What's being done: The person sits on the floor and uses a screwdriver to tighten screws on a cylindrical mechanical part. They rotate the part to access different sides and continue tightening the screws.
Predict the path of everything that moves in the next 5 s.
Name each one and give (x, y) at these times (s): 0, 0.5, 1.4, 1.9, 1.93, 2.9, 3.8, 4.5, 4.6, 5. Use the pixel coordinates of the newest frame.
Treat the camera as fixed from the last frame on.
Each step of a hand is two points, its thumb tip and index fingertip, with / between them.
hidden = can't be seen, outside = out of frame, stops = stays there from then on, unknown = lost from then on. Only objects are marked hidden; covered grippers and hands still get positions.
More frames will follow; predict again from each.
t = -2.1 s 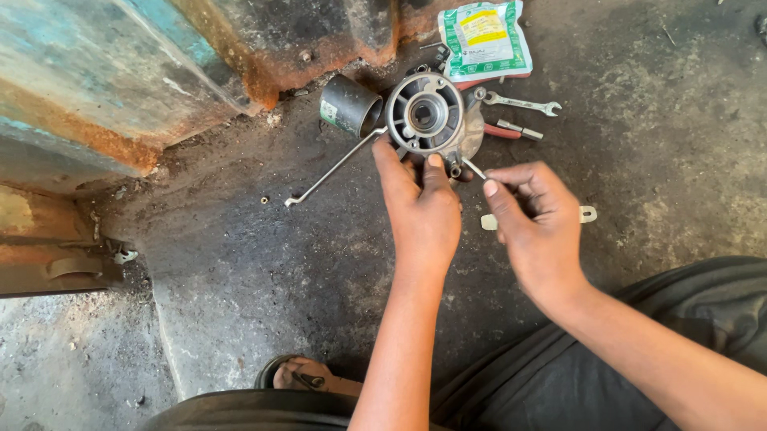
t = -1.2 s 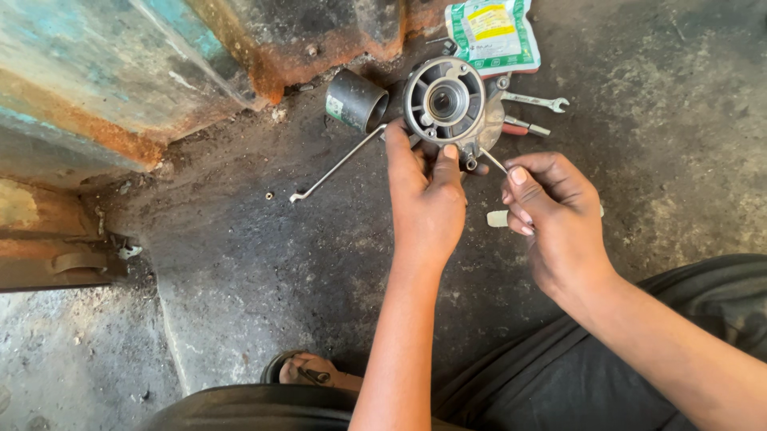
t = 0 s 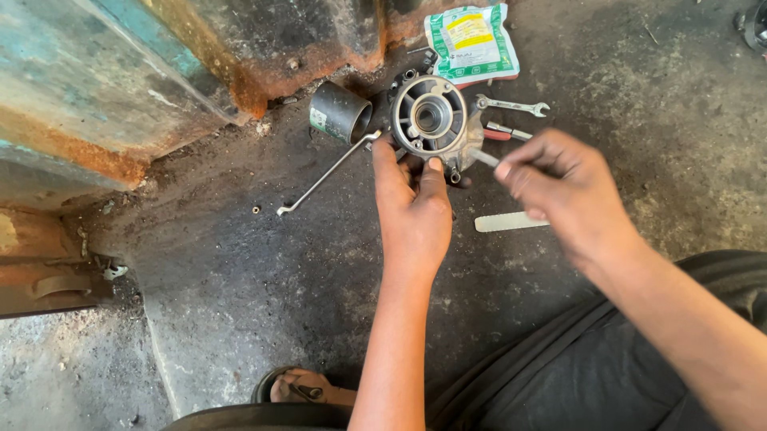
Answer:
round cast metal motor housing: (435, 121) (442, 127) (444, 130) (431, 121) (432, 121) (418, 117) (405, 121) (478, 136) (484, 142) (452, 167)
green-handled screwdriver: (494, 162) (493, 162) (488, 165) (512, 157) (512, 161) (492, 166) (546, 108) (544, 139) (543, 115) (516, 128)
left hand: (436, 160)/(420, 129) (442, 169)/(424, 138) (450, 161)/(432, 137) (434, 162)/(405, 126) (434, 162)/(406, 126) (425, 159)/(394, 123) (413, 155)/(394, 133) (466, 185)/(464, 166) (458, 187)/(465, 171) (437, 156)/(441, 151)
right hand: (503, 177)/(505, 173) (503, 171)/(504, 166) (494, 174)/(500, 174) (496, 162)/(507, 163) (495, 165)/(507, 166) (501, 169)/(509, 173) (551, 118)/(554, 99) (546, 118)/(538, 125) (530, 123)/(530, 131) (495, 140)/(504, 145)

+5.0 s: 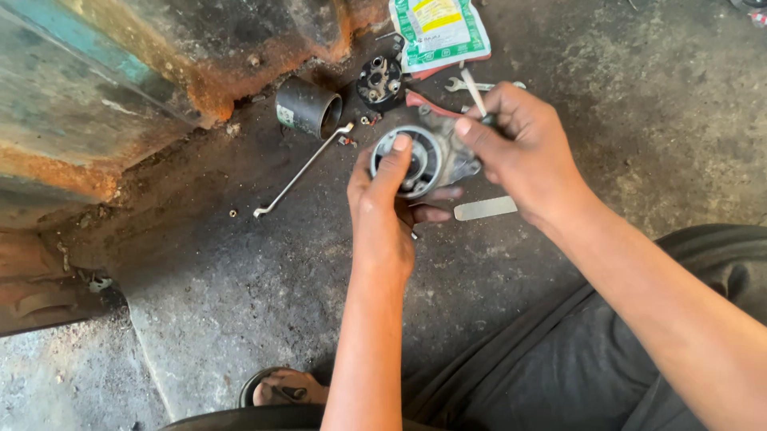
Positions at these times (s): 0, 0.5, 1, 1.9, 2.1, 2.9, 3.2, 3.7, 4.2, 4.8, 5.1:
round cast metal motor housing: (419, 156) (380, 147) (401, 147) (398, 145) (401, 140) (400, 143) (399, 146) (394, 139) (396, 141) (405, 149) (406, 148)
green-handled screwdriver: (483, 111) (454, 174) (475, 161) (478, 174) (483, 170) (481, 163) (475, 176) (480, 144) (476, 139) (458, 154) (461, 152)
left hand: (401, 146)/(408, 140) (366, 138)/(347, 127) (406, 150)/(382, 131) (407, 140)/(374, 116) (407, 142)/(375, 119) (402, 144)/(370, 121) (398, 145)/(366, 122) (397, 141)/(366, 120) (397, 146)/(368, 124) (413, 148)/(377, 128) (414, 148)/(379, 126)
right hand: (462, 125)/(472, 130) (441, 181)/(444, 163) (458, 160)/(473, 154) (466, 161)/(473, 160) (464, 161)/(475, 164) (465, 163)/(474, 164) (461, 166)/(468, 168) (461, 154)/(472, 154) (462, 148)/(471, 148) (462, 168)/(470, 169) (464, 166)/(471, 167)

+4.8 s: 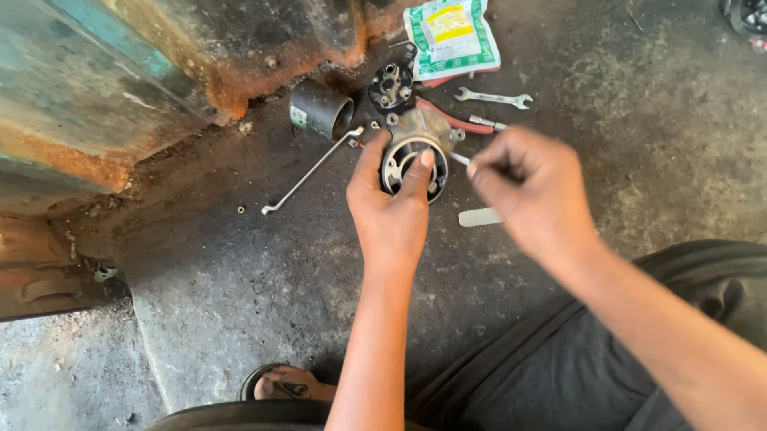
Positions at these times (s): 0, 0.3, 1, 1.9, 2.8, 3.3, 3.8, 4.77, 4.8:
round cast metal motor housing: (418, 157) (419, 156) (415, 155) (414, 164) (409, 159) (404, 160) (406, 154) (431, 157) (440, 161)
green-handled screwdriver: (470, 164) (472, 162) (477, 183) (474, 178) (465, 172) (482, 170) (482, 179) (495, 176) (499, 174)
left hand: (427, 157)/(391, 135) (428, 157)/(394, 134) (426, 151)/(390, 130) (425, 164)/(394, 142) (416, 156)/(393, 135) (409, 154)/(384, 134) (406, 152)/(383, 125) (431, 154)/(418, 135) (434, 155)/(422, 136)
right hand: (473, 177)/(481, 179) (475, 176)/(483, 177) (468, 181)/(476, 182) (467, 187)/(478, 186) (463, 176)/(472, 182) (468, 168)/(482, 174) (467, 179)/(479, 179) (485, 167)/(495, 168) (486, 166)/(496, 167)

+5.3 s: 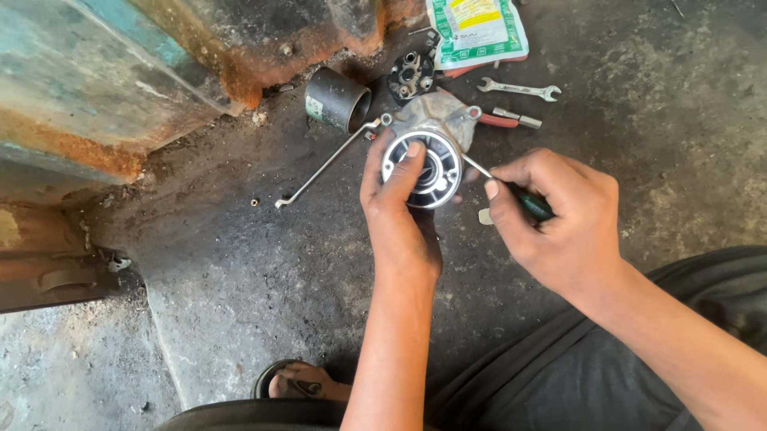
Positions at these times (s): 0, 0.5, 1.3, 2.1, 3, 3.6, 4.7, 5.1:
round cast metal motor housing: (427, 152) (438, 155) (468, 159) (452, 178) (435, 182) (448, 177) (446, 190) (446, 199)
green-handled screwdriver: (506, 184) (512, 176) (533, 164) (524, 189) (476, 177) (487, 158) (482, 185) (502, 200)
left hand: (409, 148)/(408, 120) (382, 148)/(404, 124) (439, 148)/(441, 120) (427, 154)/(439, 148) (412, 156)/(423, 158) (445, 163)/(439, 158) (397, 142)/(420, 167) (391, 152)/(420, 189)
right hand: (493, 182)/(505, 182) (492, 172)/(496, 157) (506, 155)/(506, 146) (503, 185)/(502, 173) (488, 204)/(482, 188) (514, 180)/(501, 159) (497, 195)/(492, 183) (494, 204)/(490, 192)

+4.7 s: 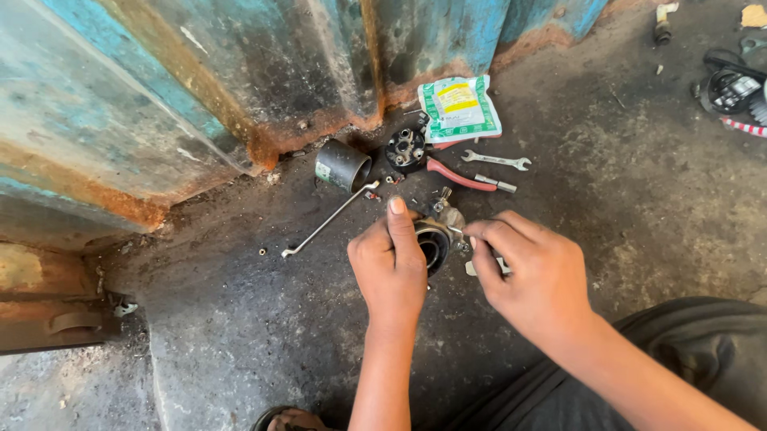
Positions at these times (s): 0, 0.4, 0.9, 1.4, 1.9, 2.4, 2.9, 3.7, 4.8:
round cast metal motor housing: (434, 238) (434, 246) (453, 247) (445, 249) (412, 235) (428, 189) (447, 190) (461, 189) (461, 188)
green-handled screwdriver: (464, 235) (480, 248) (482, 244) (508, 268) (477, 221) (493, 210) (500, 231) (502, 229) (494, 229)
left hand: (394, 199)/(412, 218) (389, 208)/(412, 237) (422, 210)/(423, 244) (383, 206)/(421, 234) (333, 201)/(376, 223) (411, 207)/(402, 197) (433, 214)/(417, 194) (453, 217)/(437, 197) (454, 213)/(437, 195)
right hand: (476, 244)/(471, 233) (474, 251)/(470, 241) (483, 250)/(482, 243) (487, 238)/(485, 224) (480, 233)/(478, 211) (495, 221)/(493, 207) (484, 230)/(484, 217) stops

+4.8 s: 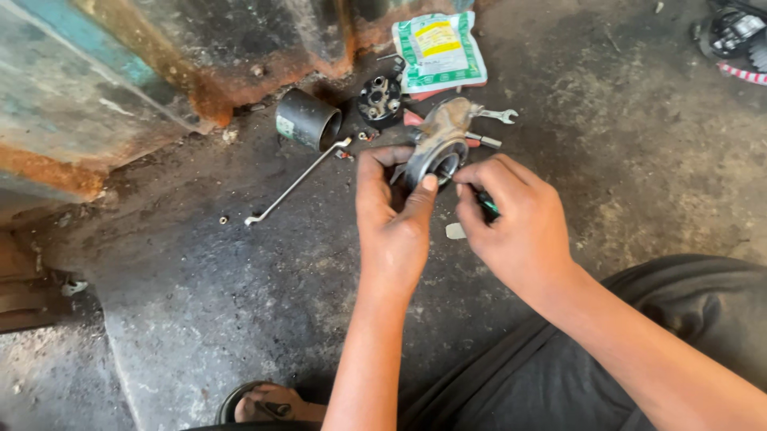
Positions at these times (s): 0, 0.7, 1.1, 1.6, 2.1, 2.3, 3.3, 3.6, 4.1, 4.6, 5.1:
round cast metal motor housing: (439, 147) (403, 144) (398, 150) (439, 208) (431, 189) (423, 188) (425, 182) (409, 176) (428, 174) (395, 169) (398, 159)
green-handled screwdriver: (476, 194) (455, 200) (469, 172) (505, 178) (489, 163) (498, 181) (449, 193) (454, 196) (475, 202) (439, 190) (466, 171)
left hand: (430, 177)/(411, 155) (390, 171)/(373, 152) (360, 163)/(366, 141) (386, 158)/(449, 177) (368, 158)/(458, 179) (362, 162)/(448, 178) (357, 165)/(426, 157) (356, 166)/(408, 156) (421, 171)/(407, 132) (371, 171)/(365, 144) (407, 164)/(373, 139)
right hand: (462, 191)/(464, 180) (446, 198)/(445, 187) (470, 179)/(470, 154) (470, 200)/(462, 166) (482, 173)/(479, 122) (486, 175)/(481, 160) (453, 204)/(449, 197) (453, 203)/(448, 188) (464, 198)/(459, 187) (444, 237)/(419, 177) (464, 180)/(461, 159)

